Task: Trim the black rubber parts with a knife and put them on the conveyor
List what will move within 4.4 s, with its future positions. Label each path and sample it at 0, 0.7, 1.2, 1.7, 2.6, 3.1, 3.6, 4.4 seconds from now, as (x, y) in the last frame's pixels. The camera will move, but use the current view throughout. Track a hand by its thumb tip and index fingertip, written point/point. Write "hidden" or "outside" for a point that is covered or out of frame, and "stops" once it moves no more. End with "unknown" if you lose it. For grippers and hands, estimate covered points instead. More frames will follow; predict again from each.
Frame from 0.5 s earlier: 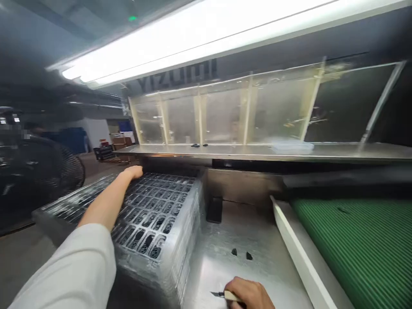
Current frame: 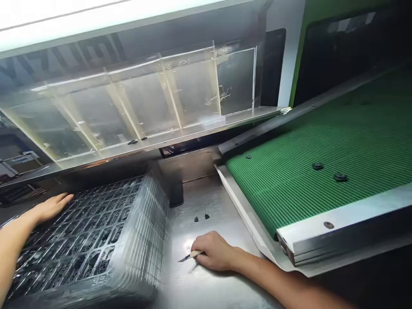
trimming knife with pale handle: (191, 255) (190, 260) (192, 262) (193, 264) (189, 273) (189, 285) (189, 300) (187, 298)
small black rubber part: (248, 157) (248, 157) hidden hidden (204, 178) hidden hidden hidden
right hand: (199, 256)/(195, 258) (198, 260)/(198, 260) (198, 265)/(200, 264) (198, 266)/(202, 263) (197, 271)/(198, 270) (194, 293)/(196, 292) (196, 291)/(197, 292) (197, 288)/(198, 292)

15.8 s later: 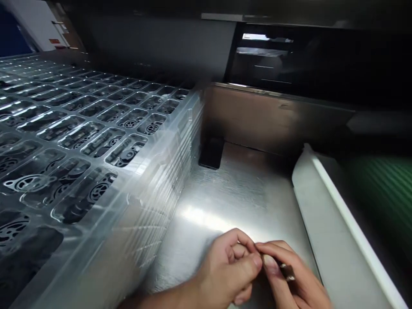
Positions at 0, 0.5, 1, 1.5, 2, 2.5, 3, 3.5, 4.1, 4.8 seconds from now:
trimming knife with pale handle: (289, 276) (281, 277) (317, 267) (297, 257) (293, 260) (283, 255) (271, 257) (266, 252) stops
small black rubber part: (250, 271) (250, 271) (281, 258) (264, 255) (261, 257) (265, 254) (258, 248) (248, 237) (254, 242) (257, 243)
small black rubber part: hidden hidden (254, 250) (243, 258) (243, 260) (241, 256) (239, 252) (237, 249) (241, 255) hidden
left hand: (268, 256)/(255, 256) (267, 254)/(253, 248) (276, 246)/(261, 237) (266, 248)/(259, 243) (263, 252)/(257, 243) (272, 262)/(264, 245) (263, 256)/(255, 243) (255, 240)/(248, 228) (259, 247)/(251, 230) (264, 252)/(252, 228)

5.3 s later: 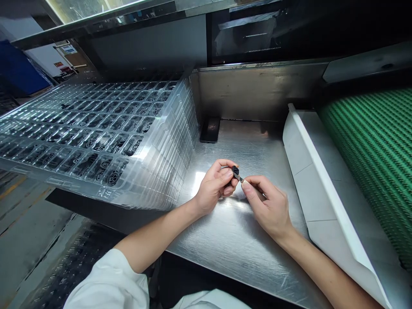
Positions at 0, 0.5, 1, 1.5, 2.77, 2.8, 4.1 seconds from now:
small black rubber part: (235, 172) (235, 172) (234, 172) (235, 172) (241, 181) (241, 182) (230, 184)
left hand: (237, 171)/(234, 168) (238, 172)/(234, 168) (238, 171)/(234, 168) (239, 171)/(234, 168) (244, 179)/(241, 179) (245, 179)/(241, 179) (233, 177)/(237, 167)
right hand: (244, 184)/(244, 187) (245, 184)/(244, 187) (245, 183)/(244, 186) (245, 183)/(244, 187) (246, 183)/(246, 183) (245, 183)/(246, 184) (236, 189)/(235, 182)

